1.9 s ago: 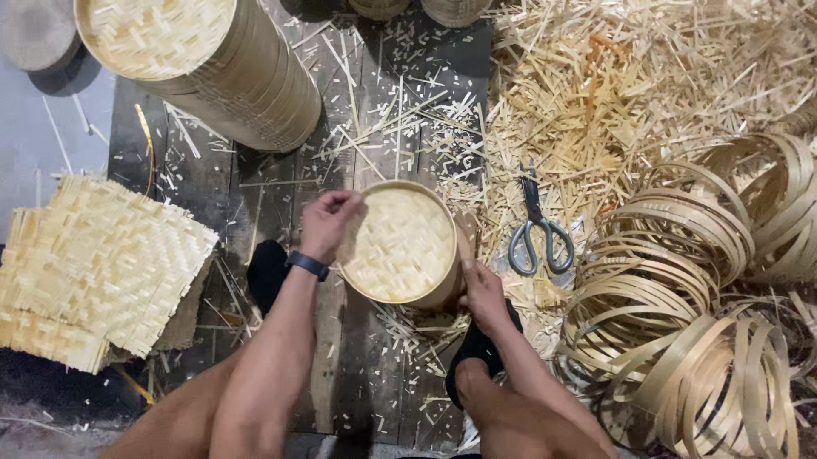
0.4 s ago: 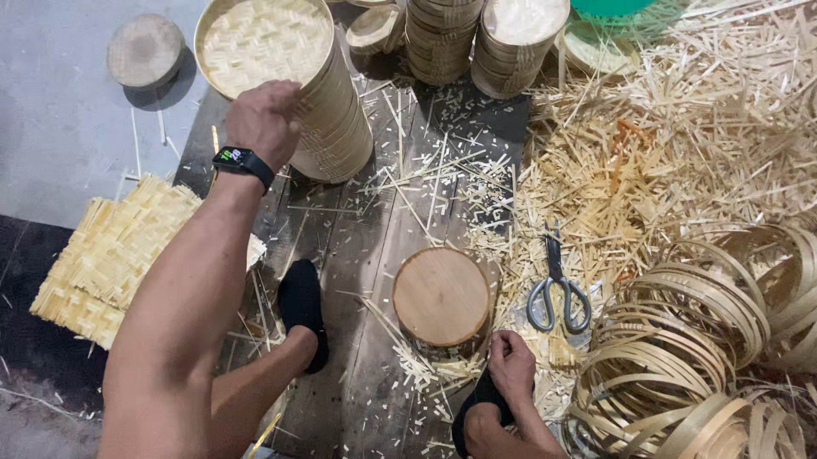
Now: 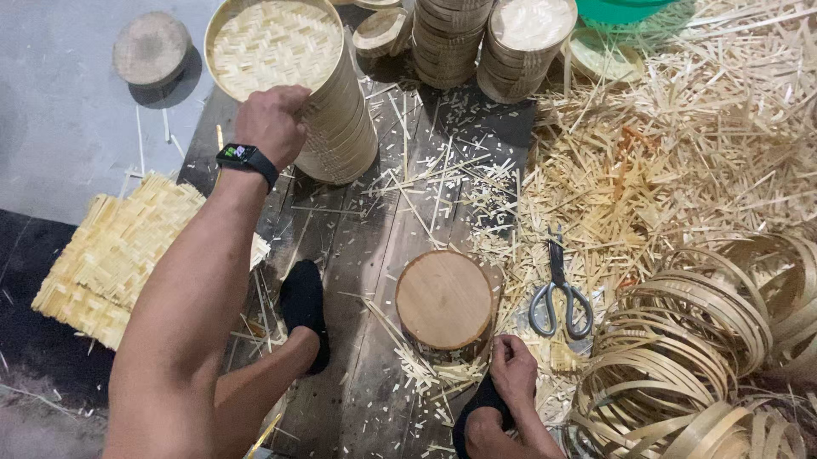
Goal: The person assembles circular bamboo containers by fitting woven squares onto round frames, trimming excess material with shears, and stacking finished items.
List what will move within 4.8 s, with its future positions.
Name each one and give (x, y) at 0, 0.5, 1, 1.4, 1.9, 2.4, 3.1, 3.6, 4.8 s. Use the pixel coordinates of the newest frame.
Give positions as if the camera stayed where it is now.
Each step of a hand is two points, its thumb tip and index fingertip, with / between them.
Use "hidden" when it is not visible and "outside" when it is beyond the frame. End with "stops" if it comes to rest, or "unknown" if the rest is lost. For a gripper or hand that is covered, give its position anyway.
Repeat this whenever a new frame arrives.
round woven bamboo tray: (273, 48) (290, 86) stops
woven bamboo square: (143, 242) (157, 241) (169, 227) (443, 302) (446, 296) (466, 280) (452, 290) (452, 287) (457, 284)
left hand: (298, 121)/(310, 96) (262, 272)/(200, 221) (207, 230)/(196, 242) (435, 351)/(451, 330) (402, 296)/(391, 287) (423, 256)/(411, 227) (403, 288)/(393, 282) (406, 286)/(393, 279) (435, 343)/(438, 340)
right hand: (497, 340)/(499, 340) (497, 337)/(499, 337) (499, 336)/(503, 336) (517, 321)/(506, 321) (490, 309)/(499, 306) (483, 336)/(481, 349) (494, 308)/(498, 309) (495, 303)/(501, 304) (717, 385)/(727, 380)

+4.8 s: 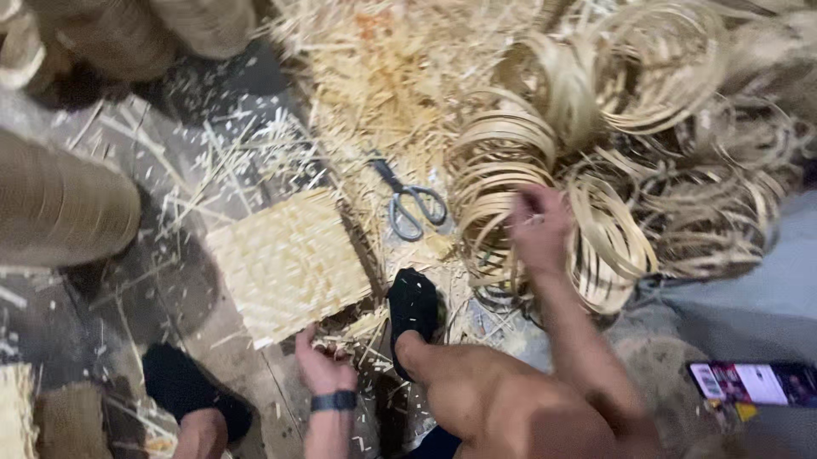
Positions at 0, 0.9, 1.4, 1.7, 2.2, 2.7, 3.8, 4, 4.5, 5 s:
bamboo strip hoop: hidden (670, 194) (661, 117) (329, 197) (294, 357) (316, 413) (280, 292) (272, 268) (227, 245) (285, 248)
left hand: (312, 328)/(315, 322) (416, 324)/(422, 314) (288, 359)/(307, 328) (43, 364)/(123, 302) (203, 311)/(233, 298) (175, 249)/(232, 330) (161, 240)/(168, 278) (146, 247)/(170, 270) (130, 260)/(148, 282) (211, 258)/(219, 260)
right hand: (517, 203)/(521, 194) (622, 227)/(631, 226) (592, 211)/(597, 201) (409, 333)/(424, 338) (234, 326)/(235, 286) (242, 345)/(234, 343) (312, 181)/(347, 218) (332, 168)/(320, 212) (332, 208)/(326, 257) (329, 217)/(332, 211)

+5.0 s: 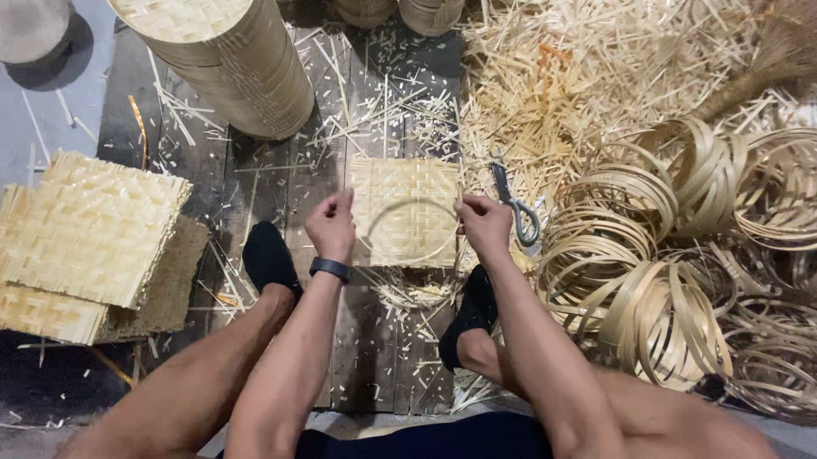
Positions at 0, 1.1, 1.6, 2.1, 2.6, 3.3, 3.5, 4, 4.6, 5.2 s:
woven bamboo square: (403, 212) (403, 212) (403, 212) (403, 212) (419, 198) (417, 198) (418, 199) (412, 213) (416, 202) (421, 201)
left hand: (347, 190)/(348, 194) (353, 211)/(348, 209) (356, 218)/(348, 214) (357, 218)/(351, 215) (406, 178)/(406, 166) (402, 166)/(401, 167) stops
right hand: (456, 203)/(458, 199) (447, 217)/(455, 212) (447, 220)/(455, 216) (448, 221)/(454, 218) (375, 260)/(385, 222) (380, 263)/(384, 236) (381, 265)/(384, 231) (405, 270)/(408, 271) (376, 269)/(400, 238) (378, 258)/(381, 228)

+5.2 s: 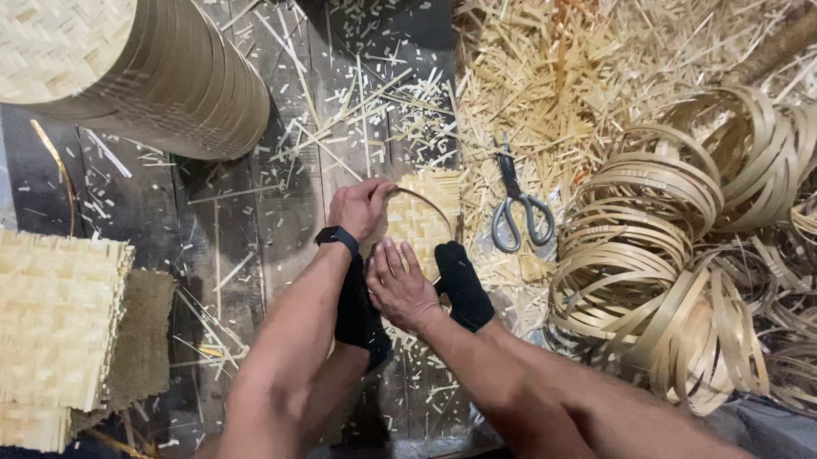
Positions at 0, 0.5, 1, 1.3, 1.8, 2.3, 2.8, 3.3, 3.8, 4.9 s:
woven bamboo square: (416, 227) (402, 245) (395, 243) (395, 245) (447, 274) (440, 202) (435, 198) (426, 193) (377, 222) (371, 222)
metal shears: (514, 196) (514, 196) (514, 196) (514, 196) (514, 196) (503, 204) (497, 241) (487, 223) (486, 221) (481, 218)
left hand: (388, 184)/(388, 181) (391, 182)/(390, 179) (383, 182)/(378, 192) (396, 199)/(390, 187) (385, 295)/(401, 274) (432, 252)/(412, 217) (430, 257)/(413, 214) (428, 257)/(407, 213) (432, 271)/(424, 224) (430, 263)/(404, 217)
right hand: (372, 292)/(372, 258) (413, 186)/(410, 179) (410, 186)/(413, 201) (423, 182)/(420, 199) (551, 245)/(559, 255) (501, 244)/(522, 225) (489, 252)/(510, 244) (493, 233)/(508, 221) (490, 231)/(511, 218) (501, 225)/(511, 218)

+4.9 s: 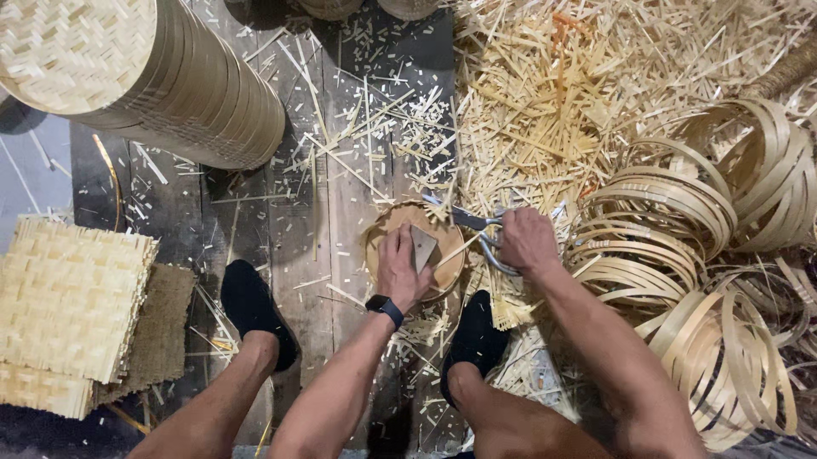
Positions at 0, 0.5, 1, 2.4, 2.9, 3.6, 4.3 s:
woven bamboo square: (373, 223) (387, 208) (388, 210) (398, 209) (356, 246) (412, 211) hidden
metal shears: (486, 226) (484, 228) (479, 230) (483, 232) (492, 244) (474, 235) (482, 239)
left hand: (430, 267)/(404, 220) (411, 277)/(415, 223) (424, 278)/(421, 233) (419, 288)/(421, 233) (433, 253)/(387, 232) (413, 291)/(432, 242) (412, 285)/(413, 232)
right hand: (506, 234)/(517, 227) (506, 234)/(516, 230) (505, 233)/(512, 230) (500, 243)/(509, 231) (490, 262)/(516, 247) (482, 248)/(506, 235) (491, 248)/(512, 237)

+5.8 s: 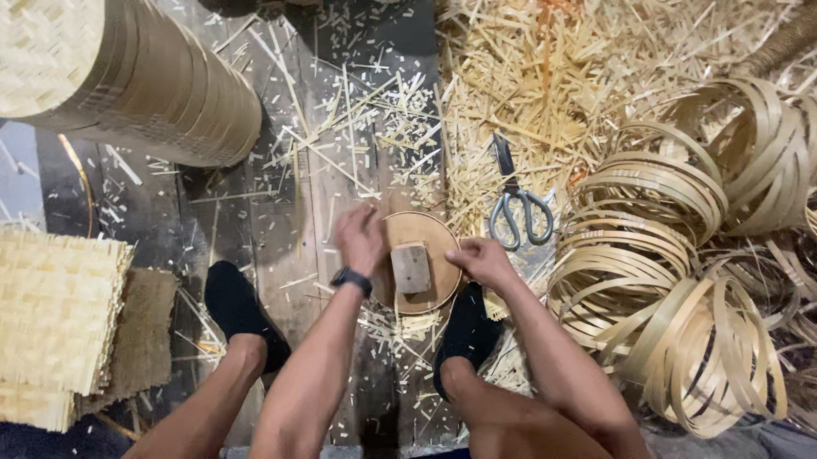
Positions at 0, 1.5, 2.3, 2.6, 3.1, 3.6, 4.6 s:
round wooden mold with handle: (414, 263) (406, 244) (408, 234) (440, 248) (418, 255) (435, 269) hidden
woven bamboo square: hidden (390, 238) (391, 212) (344, 242) (313, 246) (372, 253) (386, 258)
bamboo strip hoop: (414, 263) (398, 241) (402, 231) (343, 240) (313, 245) (373, 252) (387, 258)
left hand: (382, 214)/(377, 213) (382, 264)/(370, 234) (369, 224)/(371, 214) (285, 217)/(301, 219) (238, 215)/(276, 219) (327, 208)/(333, 204) (422, 317)/(424, 293)
right hand: (450, 255)/(460, 253) (395, 283)/(428, 224) (398, 257)/(427, 235) (476, 262)/(448, 244) (460, 265)/(450, 259) (443, 253)/(439, 253) (424, 234)/(437, 220)

